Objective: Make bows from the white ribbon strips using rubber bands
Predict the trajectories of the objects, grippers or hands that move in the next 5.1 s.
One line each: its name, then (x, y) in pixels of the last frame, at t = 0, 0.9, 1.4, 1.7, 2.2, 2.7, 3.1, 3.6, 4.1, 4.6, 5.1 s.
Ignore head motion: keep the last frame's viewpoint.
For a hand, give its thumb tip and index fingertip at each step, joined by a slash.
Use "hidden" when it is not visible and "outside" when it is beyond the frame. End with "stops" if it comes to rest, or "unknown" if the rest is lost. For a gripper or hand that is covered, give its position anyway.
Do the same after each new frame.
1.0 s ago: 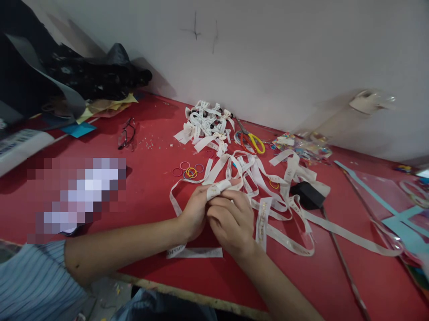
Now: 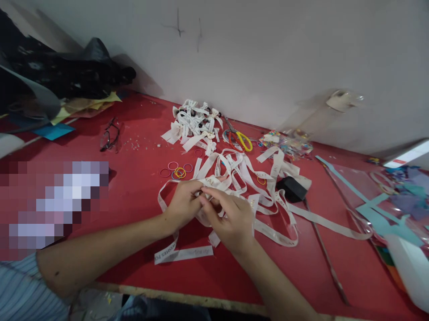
white ribbon bow: (203, 198) (204, 188) (205, 190) (204, 187) (204, 187) (204, 184) (203, 184) (202, 184) (207, 190) (204, 184) (208, 190)
left hand: (206, 196)/(201, 203) (205, 191)/(202, 203) (212, 192)/(214, 203) (211, 192)/(217, 197) (214, 192)/(212, 200) (215, 191)/(217, 191) (209, 191)/(215, 194) (203, 190)/(211, 193) (218, 198)/(200, 205) (219, 186)/(217, 194) (204, 197)/(198, 202)
right hand: (204, 199)/(201, 190) (219, 191)/(217, 189) (217, 191)/(216, 193) (217, 192)/(216, 195) (216, 198)/(216, 205) (209, 196)/(210, 198) (207, 196)/(207, 199) (206, 200)/(204, 196) (221, 203)/(204, 182) (209, 200)/(198, 197) (205, 203)/(211, 184)

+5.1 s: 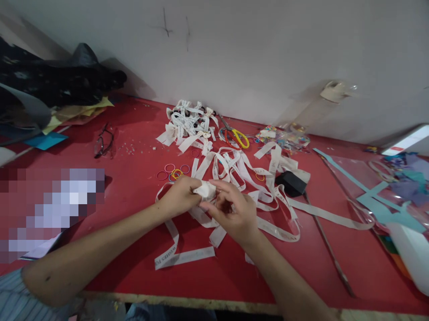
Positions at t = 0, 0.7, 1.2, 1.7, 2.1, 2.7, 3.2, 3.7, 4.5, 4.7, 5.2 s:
white ribbon bow: (206, 191) (211, 199) (215, 196) (207, 194) (210, 189) (193, 179) (193, 179) (195, 177) (190, 180) (189, 176) (195, 175)
left hand: (202, 198)/(197, 203) (207, 198)/(208, 205) (203, 192)/(200, 204) (197, 196)/(195, 203) (210, 195)/(199, 202) (208, 173)/(211, 173) (208, 174)/(211, 178) (204, 176)/(206, 176) (202, 179)/(205, 169) (204, 178)/(208, 166) (206, 180)/(213, 171)
right hand: (203, 204)/(209, 184) (221, 210)/(225, 220) (235, 194)/(236, 209) (220, 193)/(220, 200) (226, 181)/(225, 195) (196, 199)/(196, 200) (195, 203)/(195, 205) (196, 209)/(197, 213) (190, 216)/(192, 220) (192, 209)/(192, 210) (198, 201)/(197, 202)

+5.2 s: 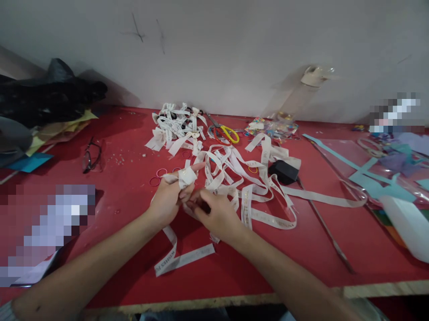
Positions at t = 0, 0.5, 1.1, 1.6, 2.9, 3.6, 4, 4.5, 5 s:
white ribbon bow: (186, 177) (194, 185) (192, 187) (196, 199) (190, 189) (190, 186) (183, 187) (188, 182) (193, 181)
left hand: (196, 180)/(203, 171) (197, 191)/(196, 202) (194, 194)/(211, 189) (193, 203)/(191, 208) (206, 179)/(208, 188) (203, 181)/(199, 193) (195, 177)/(193, 191) (198, 176)/(205, 175) (201, 177)/(208, 175)
right hand: (192, 203)/(191, 204) (201, 189)/(202, 192) (199, 198)/(202, 199) (197, 201)/(190, 198) (204, 202)/(197, 202) (200, 197)/(193, 199) (198, 199)/(194, 203) (209, 190)/(203, 191) (205, 192)/(199, 193)

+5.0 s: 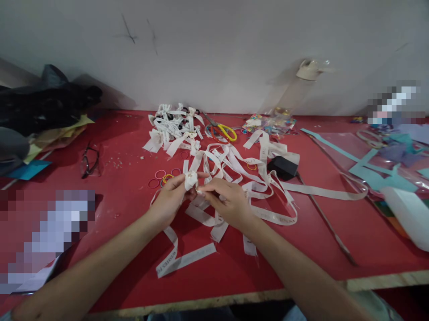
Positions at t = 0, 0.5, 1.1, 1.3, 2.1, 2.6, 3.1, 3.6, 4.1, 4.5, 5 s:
white ribbon bow: (190, 181) (190, 182) (193, 184) (193, 186) (195, 192) (193, 192) (194, 193) (195, 192) (194, 188) stops
left hand: (199, 177)/(205, 175) (198, 180)/(205, 180) (197, 186)/(204, 190) (197, 187)/(207, 190) (197, 193)/(212, 187) (192, 193)/(210, 185) (195, 192)/(212, 183) (196, 193)/(213, 184) (195, 190)/(208, 182) stops
right hand: (203, 192)/(197, 193) (201, 193)/(197, 198) (201, 188)/(203, 196) (203, 186)/(204, 197) (205, 188)/(207, 206) (205, 188)/(203, 192) (205, 192)/(204, 196) (207, 193)/(209, 198) (205, 190)/(205, 194) stops

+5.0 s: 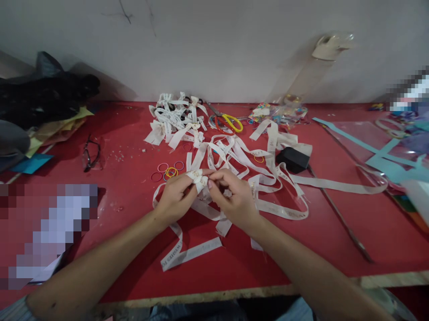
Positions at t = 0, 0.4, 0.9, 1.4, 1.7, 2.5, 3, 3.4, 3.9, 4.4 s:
left hand: (201, 181)/(212, 177) (202, 180)/(210, 180) (202, 181)/(206, 186) (204, 180)/(201, 192) (203, 181)/(203, 190) (203, 181)/(197, 194) (201, 183)/(199, 195) (198, 181)/(212, 177) stops
right hand: (210, 184)/(209, 187) (210, 183)/(210, 187) (210, 184)/(210, 188) (210, 184)/(211, 188) (210, 183)/(211, 189) (211, 183)/(212, 189) (210, 186)/(212, 191) (204, 191)/(202, 182) (207, 188)/(203, 186) (207, 188)/(203, 187)

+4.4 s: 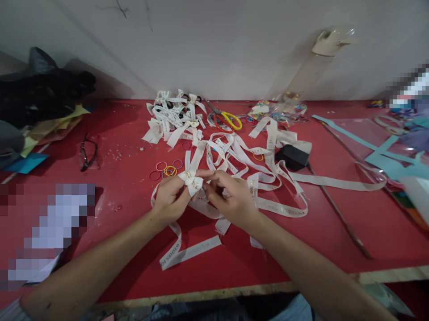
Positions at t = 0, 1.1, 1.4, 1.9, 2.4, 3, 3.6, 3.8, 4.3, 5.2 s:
left hand: (198, 180)/(210, 177) (198, 180)/(210, 174) (201, 181)/(211, 174) (197, 180)/(211, 174) (198, 180)/(209, 181) (202, 182)/(215, 177) (196, 178)/(210, 180) (195, 176)/(208, 181) (193, 175)/(209, 175) (208, 186)/(218, 176)
right hand: (206, 186)/(202, 185) (208, 187)/(204, 186) (207, 186)/(203, 184) (207, 188)/(205, 189) (203, 193)/(210, 194) (209, 188)/(209, 188) (208, 189)/(211, 192) (206, 190)/(210, 192) (205, 192)/(206, 192) (208, 190)/(210, 190)

